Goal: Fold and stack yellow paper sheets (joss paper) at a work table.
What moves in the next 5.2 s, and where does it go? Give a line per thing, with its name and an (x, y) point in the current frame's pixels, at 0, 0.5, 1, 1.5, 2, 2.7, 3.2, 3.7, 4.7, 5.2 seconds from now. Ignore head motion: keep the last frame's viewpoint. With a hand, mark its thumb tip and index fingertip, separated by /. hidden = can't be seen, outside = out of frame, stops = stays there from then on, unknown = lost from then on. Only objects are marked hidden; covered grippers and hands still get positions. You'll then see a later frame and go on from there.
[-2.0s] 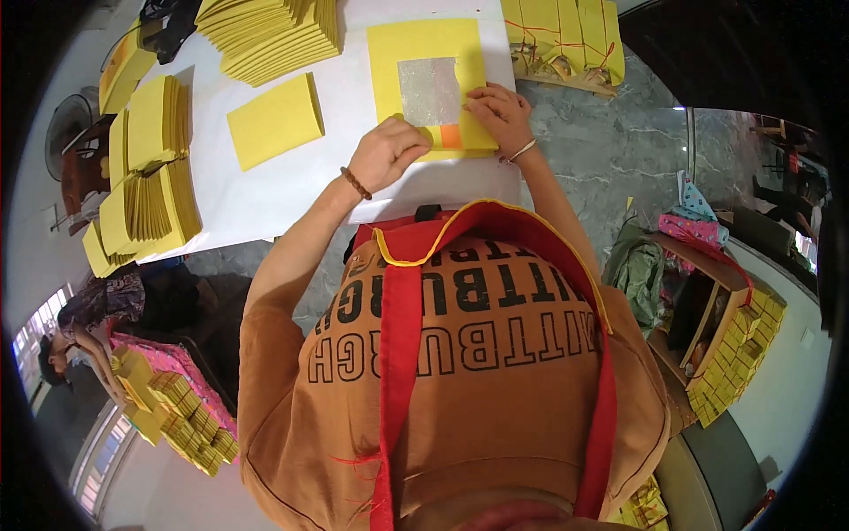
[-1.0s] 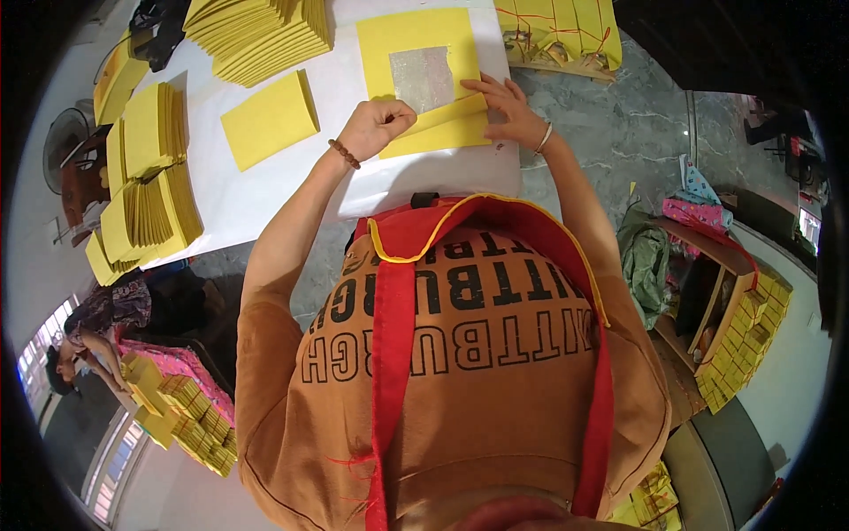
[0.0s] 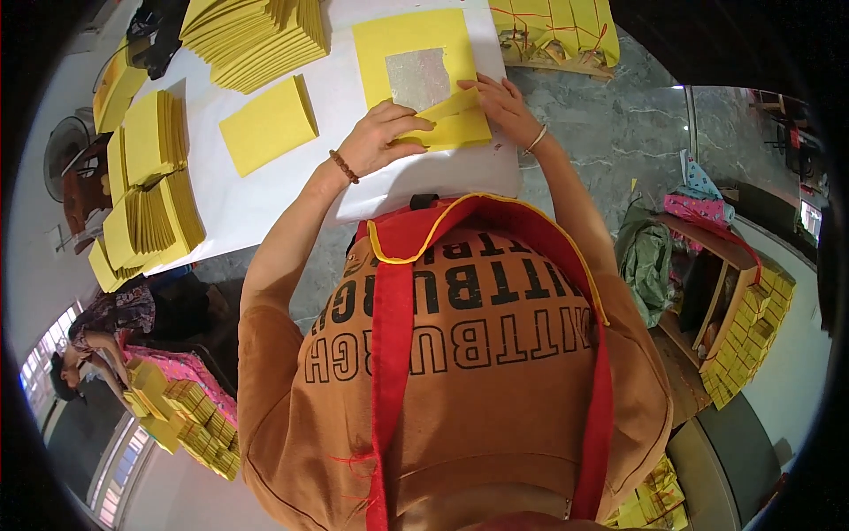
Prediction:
yellow joss paper with silver foil: (418, 77) (416, 77) (417, 76) (417, 75) (415, 76) (422, 96) (420, 90) (424, 85) (413, 76) (412, 83)
left hand: (421, 152)/(427, 126) (417, 137)/(420, 130) (416, 137)/(419, 132) (413, 137)/(413, 136) (386, 138)/(399, 102) (389, 128)/(382, 124) (382, 91)/(373, 100) (437, 105)/(430, 72) (436, 111)/(430, 70) (441, 125)/(444, 87)

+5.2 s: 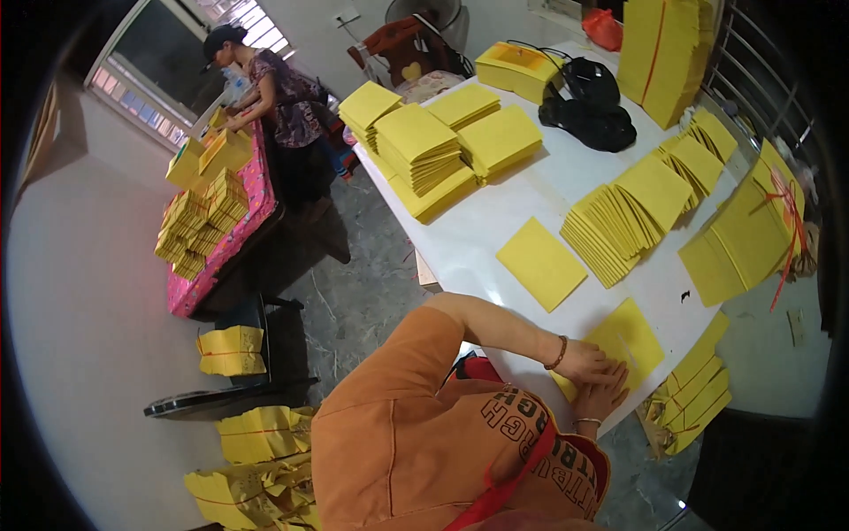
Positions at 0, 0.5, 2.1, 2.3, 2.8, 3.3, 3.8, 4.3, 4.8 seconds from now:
yellow joss paper with silver foil: (608, 358) (622, 371) (542, 261) (548, 259) (540, 252) stops
left hand: (582, 388)/(611, 377) (599, 391)/(604, 379) (522, 283)/(547, 268) (536, 287)/(554, 274) (561, 380)/(572, 376) (572, 372)/(572, 369) (574, 365)/(583, 359) (553, 358)/(569, 368) (592, 337)/(577, 333)
right hand: (586, 375)/(616, 364) (657, 413)/(664, 393) (617, 402)/(624, 395) (603, 401)/(615, 394) (596, 395)/(601, 391) (606, 394)/(605, 389) (595, 398)/(604, 390) (582, 416)/(588, 404) (609, 387)/(621, 387)

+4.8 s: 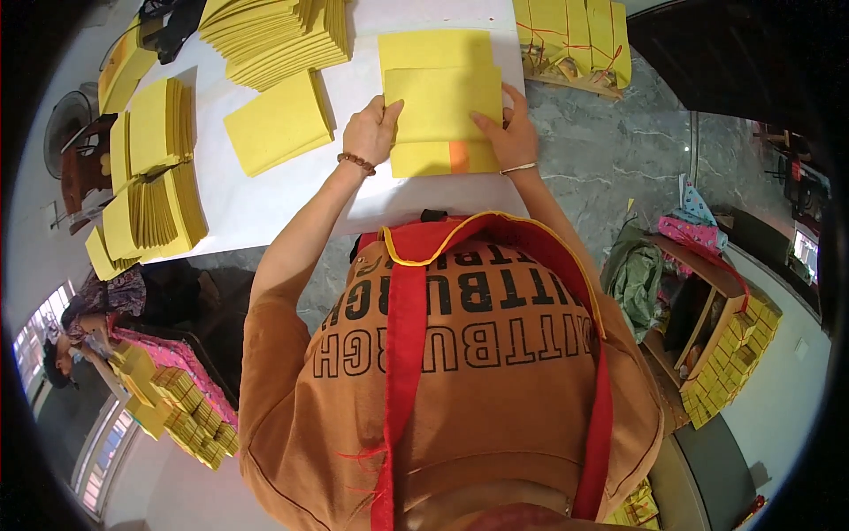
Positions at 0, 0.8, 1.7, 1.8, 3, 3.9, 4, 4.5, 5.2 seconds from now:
yellow joss paper with silver foil: (443, 105) (447, 103) (448, 100) (446, 100) (279, 123) (295, 135) (306, 139) (299, 107) (292, 111)
small stack of folded yellow paper: (280, 123) (280, 123) (280, 123) (280, 123) (282, 129) (294, 138) (305, 142) (299, 110) (292, 115)
left hand: (400, 102)/(388, 115) (446, 114)/(439, 78) (446, 133)/(459, 107) (443, 124)/(454, 98) (288, 147)/(269, 111) (290, 162)/(269, 143) (305, 165)/(277, 142) (283, 126)/(254, 119) (318, 110)/(309, 92)
right hand: (477, 114)/(491, 99) (473, 111)/(488, 92) (466, 126)/(469, 89) (501, 93)/(495, 71) (323, 135)/(328, 110) (338, 137)/(335, 97) (347, 145)/(341, 109) (327, 114)/(346, 59) (325, 120)/(332, 81)

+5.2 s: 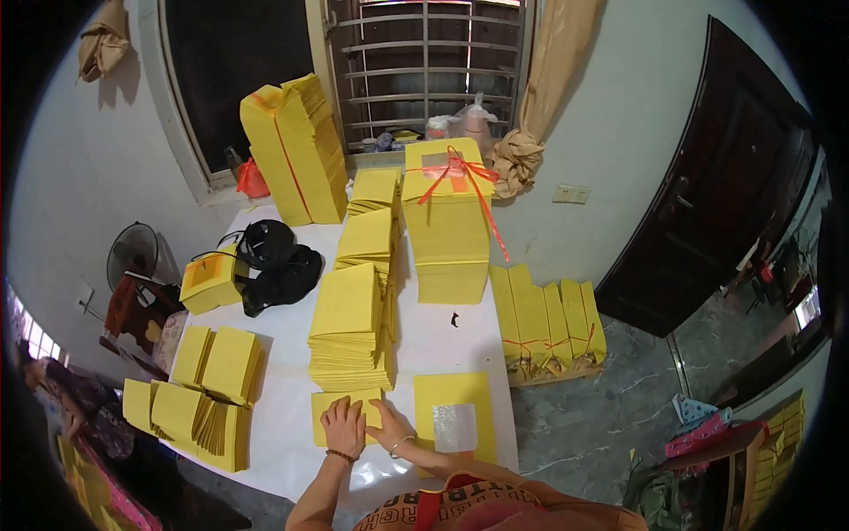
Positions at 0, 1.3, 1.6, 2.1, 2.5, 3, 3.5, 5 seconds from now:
left hand: (364, 418)/(359, 403) (350, 415)/(343, 398) (349, 413)/(345, 400) (441, 473)/(443, 454) (441, 462)/(439, 458) (439, 459)/(437, 457) (418, 455)/(435, 439) (445, 435)/(437, 418)
right hand: (367, 426)/(375, 398) (385, 423)/(383, 395) (494, 419)/(493, 403) (487, 439)/(487, 432) (488, 440)/(487, 433) (489, 436)/(487, 430) (488, 446)/(485, 437) (480, 433)/(488, 414)

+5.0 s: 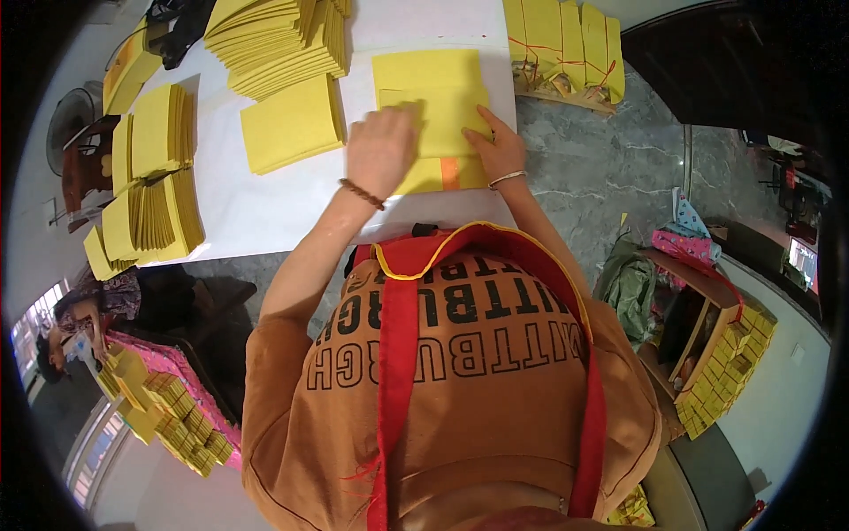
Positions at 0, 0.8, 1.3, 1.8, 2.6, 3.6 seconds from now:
yellow joss paper with silver foil: (432, 123) (433, 121) (435, 122) (281, 128) (295, 122) (289, 121)
left hand: (418, 132)/(406, 107) (433, 132)/(428, 98) (441, 149)/(446, 120) (289, 140)/(289, 109) (315, 139)/(315, 111) (415, 172)/(411, 166)
right hand: (467, 133)/(480, 110) (431, 153)/(435, 118) (502, 98)/(503, 75) (511, 116)/(510, 103) (493, 128)/(493, 117) (483, 134)/(471, 132)

